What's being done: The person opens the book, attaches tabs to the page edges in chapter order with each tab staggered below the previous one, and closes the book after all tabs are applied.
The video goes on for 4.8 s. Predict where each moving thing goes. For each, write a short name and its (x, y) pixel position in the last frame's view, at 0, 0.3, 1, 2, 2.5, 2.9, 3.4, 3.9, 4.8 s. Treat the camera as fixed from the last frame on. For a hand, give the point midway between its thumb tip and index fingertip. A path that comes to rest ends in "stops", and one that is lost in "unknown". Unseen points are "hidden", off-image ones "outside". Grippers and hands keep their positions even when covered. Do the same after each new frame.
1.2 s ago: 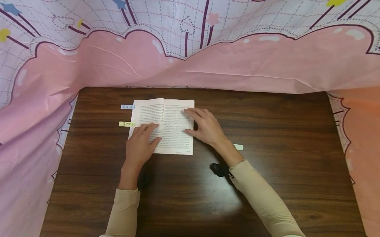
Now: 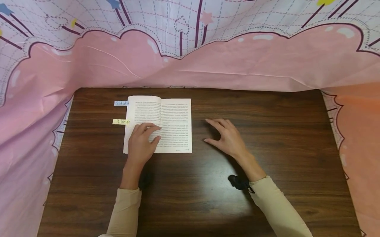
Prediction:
light green sticky tab: (230, 145) (230, 145) (230, 145) (229, 145) (227, 147) (228, 144) (223, 142) (213, 142) (206, 140)
left hand: (163, 132) (163, 129) (172, 130) (171, 130) (171, 130) (171, 129) (171, 129) (172, 128) (183, 133)
right hand: (208, 130) (216, 135) (224, 141) (228, 146) (227, 146) (226, 142) (222, 140) (213, 139) (207, 138)

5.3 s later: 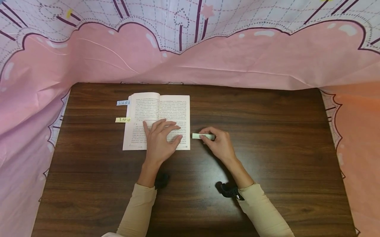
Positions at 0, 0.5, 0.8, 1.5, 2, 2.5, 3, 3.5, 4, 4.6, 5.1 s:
light green sticky tab: (202, 136) (199, 136) (197, 135) (196, 135) stops
right hand: (203, 135) (200, 134) (198, 133) (195, 134) (195, 134) (195, 134) (193, 133) (193, 133) (193, 135) stops

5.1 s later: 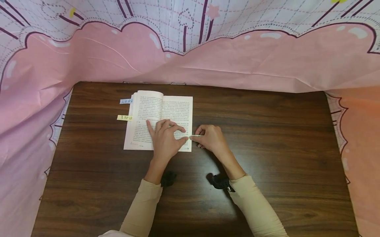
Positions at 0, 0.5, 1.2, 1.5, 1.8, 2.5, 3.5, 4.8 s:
left hand: (189, 133) (187, 132) (178, 127) (168, 127) (164, 127) (148, 126) (140, 125) (131, 126)
right hand: (196, 137) (196, 135) (200, 134) (204, 133) (205, 133) (211, 129) stops

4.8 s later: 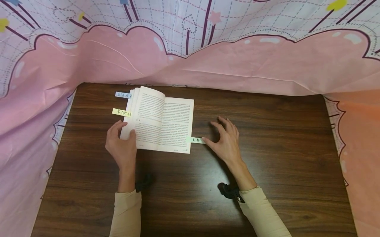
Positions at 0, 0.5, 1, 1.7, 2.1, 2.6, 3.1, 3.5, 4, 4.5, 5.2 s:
paperback book: (161, 122) (161, 122) (162, 122) (170, 123) (174, 123) stops
left hand: (134, 126) (133, 125) (139, 121) (163, 122) (172, 123) (188, 126) (186, 125) (183, 124) (184, 128) (181, 128) (176, 125)

